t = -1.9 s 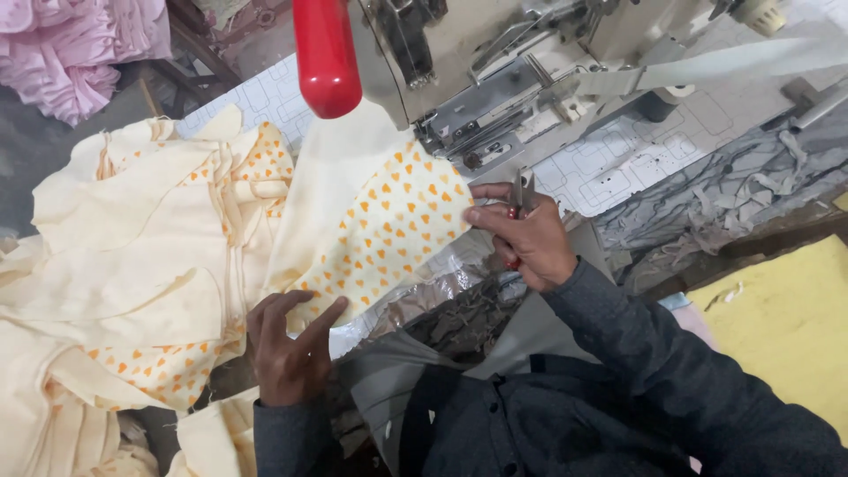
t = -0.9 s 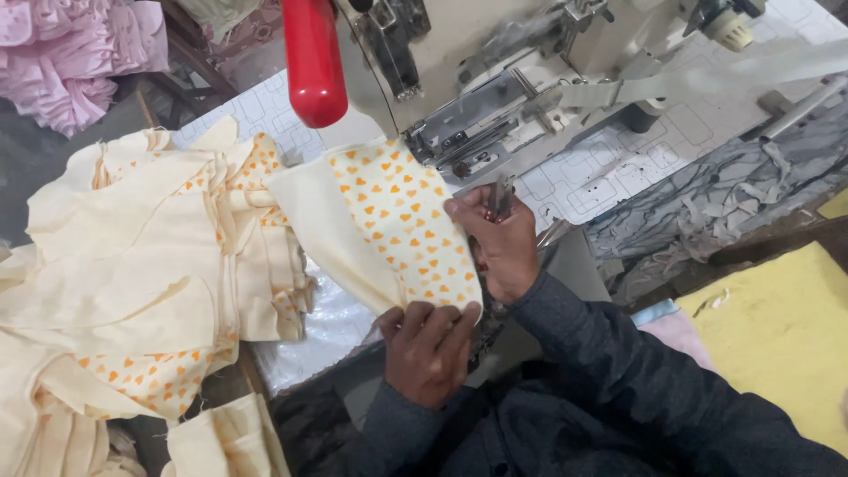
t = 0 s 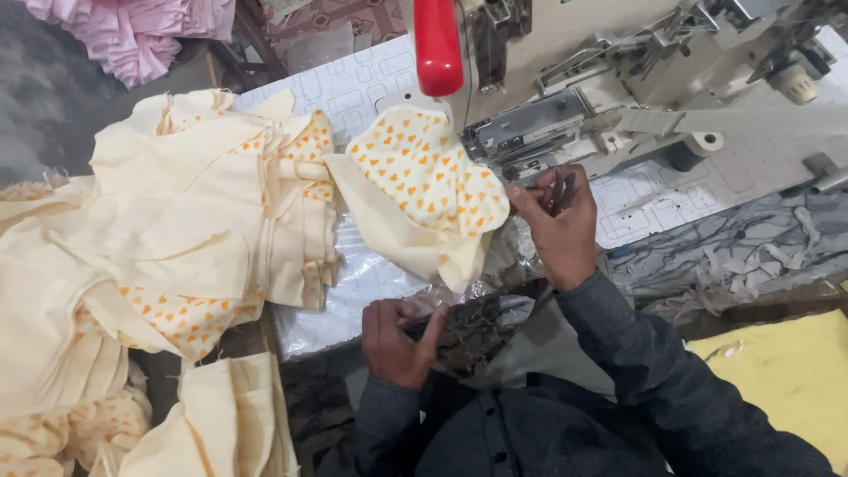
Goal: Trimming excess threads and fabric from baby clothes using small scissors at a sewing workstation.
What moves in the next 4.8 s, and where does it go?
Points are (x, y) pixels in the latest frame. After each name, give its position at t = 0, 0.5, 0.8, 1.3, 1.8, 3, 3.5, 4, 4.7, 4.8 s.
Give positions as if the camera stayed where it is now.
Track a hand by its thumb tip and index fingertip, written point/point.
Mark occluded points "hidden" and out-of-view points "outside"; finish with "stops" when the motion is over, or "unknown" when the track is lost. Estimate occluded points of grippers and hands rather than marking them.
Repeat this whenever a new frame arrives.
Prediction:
red-handled thread snips: (558, 196) (569, 278) (552, 279) (525, 281) (498, 282) (569, 241) (549, 235) (593, 236) (527, 230) (515, 248)
cream baby garment with orange hearts: (417, 196) (425, 200) (440, 229) (427, 249) (442, 253) (453, 228) (458, 230) (455, 229) (429, 197) (443, 182)
left hand: (447, 309)/(415, 318) (420, 287)/(411, 280) (463, 375)/(447, 375) (499, 371)/(481, 350) (469, 207)/(490, 183) (393, 164)/(350, 135) (438, 245)/(467, 236) (448, 242)/(437, 221) (371, 199)/(364, 173) (451, 209)/(463, 177)
right hand: (513, 186)/(542, 186) (529, 276)/(526, 266) (470, 289)/(454, 267) (495, 247)/(472, 255) (458, 281)/(459, 283) (518, 221)/(526, 207) (510, 226)/(515, 225) (537, 230)/(540, 221) (485, 227)/(499, 222) (471, 244)/(486, 250)

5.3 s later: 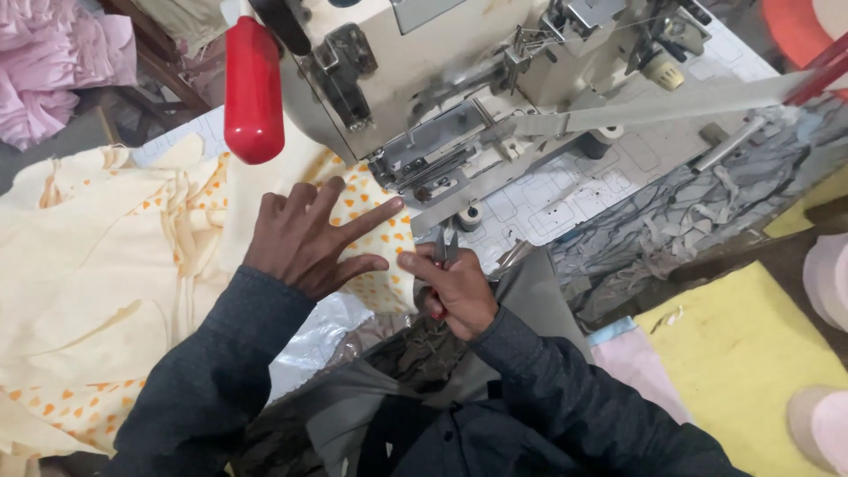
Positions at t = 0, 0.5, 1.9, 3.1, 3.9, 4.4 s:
red-handled thread snips: (445, 254) (458, 223) (453, 332) (463, 246) (479, 240) (439, 274)
cream baby garment with orange hearts: (331, 205) (327, 204) (264, 170) stops
cream baby garment with orange hearts: (93, 285) (93, 285) (79, 276) (338, 275) (368, 261) (351, 241)
left hand: (388, 264)/(394, 202) (389, 253)/(377, 221) (100, 268)/(78, 250) (361, 168)/(346, 161) (378, 201)/(371, 180) (356, 204)/(365, 179)
right hand: (395, 254)/(402, 261) (413, 224)/(419, 221) (422, 342)/(417, 361) (426, 259)/(432, 265) (432, 238)/(431, 245) (410, 251)/(405, 249)

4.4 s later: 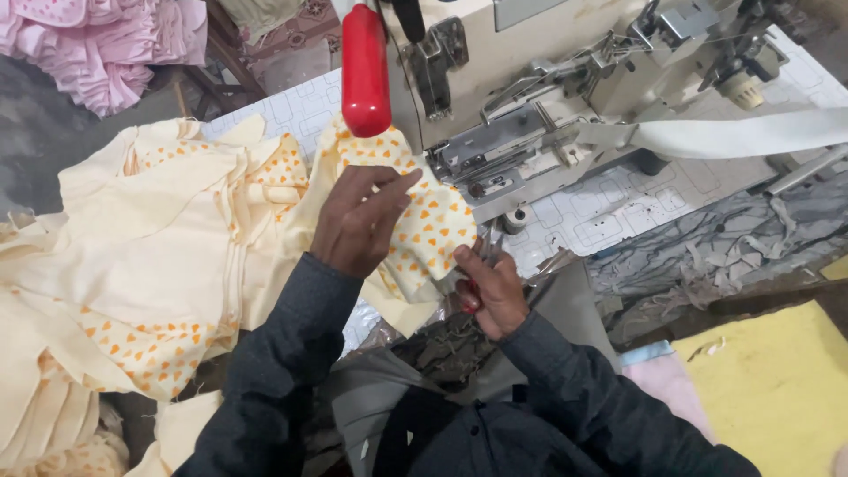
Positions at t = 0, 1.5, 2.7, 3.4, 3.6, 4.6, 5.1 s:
red-handled thread snips: (477, 272) (514, 235) (385, 224) (389, 343) (369, 338) (347, 314) (355, 303)
cream baby garment with orange hearts: (325, 152) (329, 193) (302, 270) (307, 274) (305, 276) (295, 277) (292, 280)
left hand: (406, 194)/(418, 171) (324, 150)/(363, 105) (335, 320)/(345, 313) (317, 309)/(326, 307) (315, 307)/(323, 307) (324, 305)/(324, 320) (325, 317)/(318, 310)
right hand: (451, 246)/(446, 243) (473, 232)/(489, 219) (346, 231)/(334, 208) (379, 335)/(359, 317) (362, 321)/(340, 326) (349, 299)/(329, 318) (356, 296)/(340, 306)

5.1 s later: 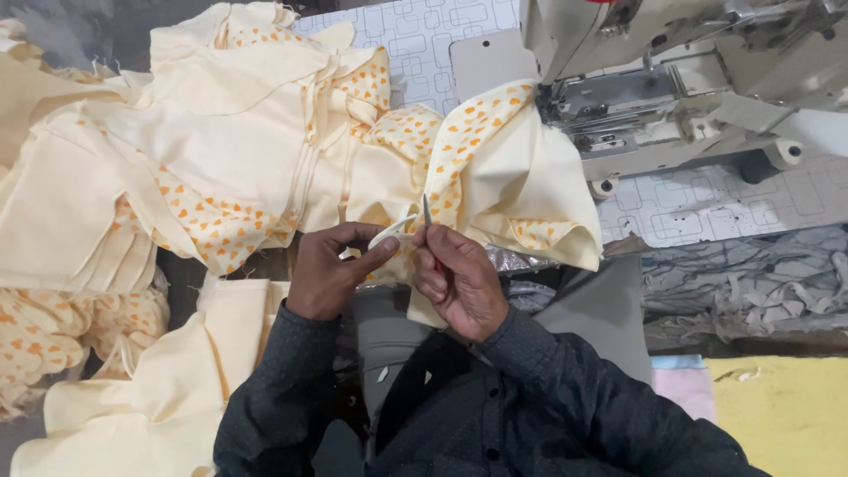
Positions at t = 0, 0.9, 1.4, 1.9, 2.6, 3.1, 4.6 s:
red-handled thread snips: (431, 236) (425, 253) (382, 289) (351, 177) (329, 98) (273, 102) (559, 363)
cream baby garment with orange hearts: (387, 192) (384, 193) (314, 237) (288, 214) (288, 188) (151, 310) (144, 318)
cream baby garment with orange hearts: (510, 179) (510, 179) (510, 179) (510, 179) (510, 179) (510, 179) (496, 202)
left hand: (397, 242)/(388, 234) (407, 258)/(399, 241) (268, 299)/(240, 279) (321, 231)/(229, 221) (244, 216)/(194, 183) (61, 382)/(77, 352) (434, 317)/(452, 301)
right hand: (434, 229)/(414, 235) (429, 264)/(428, 244) (375, 300)/(378, 289) (360, 204)/(339, 138) (345, 124)/(325, 84) (271, 147)/(251, 130) (529, 353)/(526, 359)

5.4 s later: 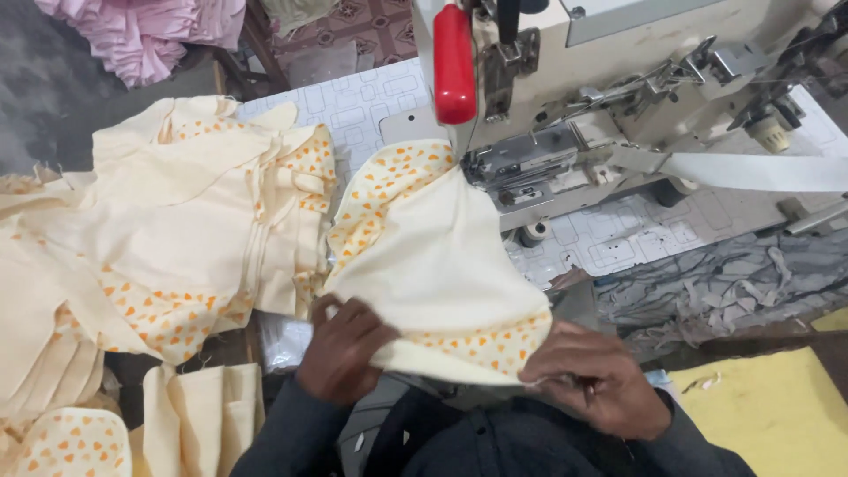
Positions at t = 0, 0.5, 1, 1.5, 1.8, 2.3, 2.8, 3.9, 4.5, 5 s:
red-handled thread snips: (524, 299) (525, 228) (528, 245) (529, 245) (532, 244) (536, 227) (489, 258) (541, 220) (578, 275) hidden
cream baby garment with orange hearts: (431, 265) (430, 286) (426, 266) (423, 257) (424, 248) (408, 217) (414, 213) (441, 201) (423, 199) (447, 221)
left hand: (380, 354)/(399, 339) (348, 415)/(354, 430) (344, 430)/(351, 410) (315, 376)/(351, 364) (321, 349)/(352, 341) (331, 296)/(355, 294) (353, 303)/(380, 305) (500, 255)/(498, 236) (455, 284)/(413, 285) (442, 339)/(432, 354)
right hand: (523, 388)/(516, 373) (497, 229)/(496, 227) (486, 261)/(490, 240) (490, 259)/(492, 236) (491, 259)/(491, 236) (494, 237)/(497, 224) (468, 245)/(470, 237) (489, 211)/(523, 222) (540, 269)/(542, 272) (421, 307)/(414, 293)

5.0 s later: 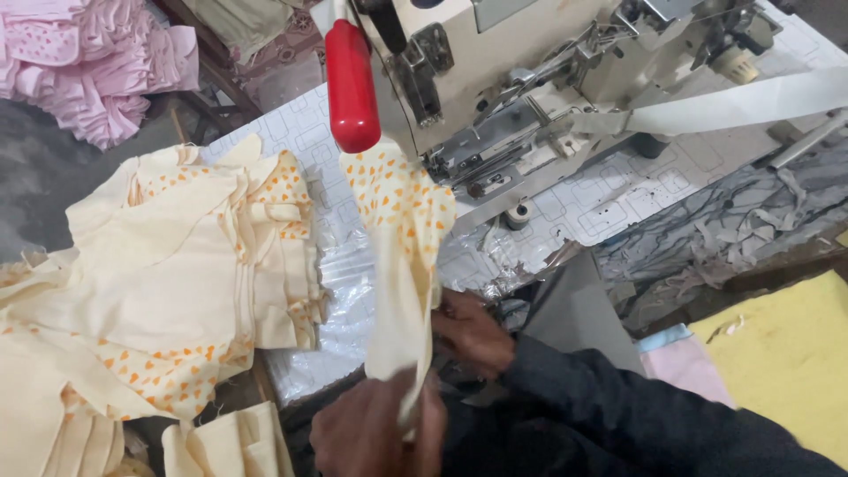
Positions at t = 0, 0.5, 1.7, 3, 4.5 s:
red-handled thread snips: hidden hidden (528, 222) (572, 263) (492, 256)
cream baby garment with orange hearts: (401, 252) (388, 265) (436, 265) (439, 294) (388, 208)
left hand: (427, 367)/(420, 384) (482, 370)/(452, 359) (394, 206)/(406, 182) (416, 337)/(429, 305) (444, 255)/(453, 202)
right hand: (412, 326)/(404, 313) (451, 260)/(448, 267) (478, 233)/(484, 221) (529, 280)/(520, 280) (453, 259)/(456, 265)

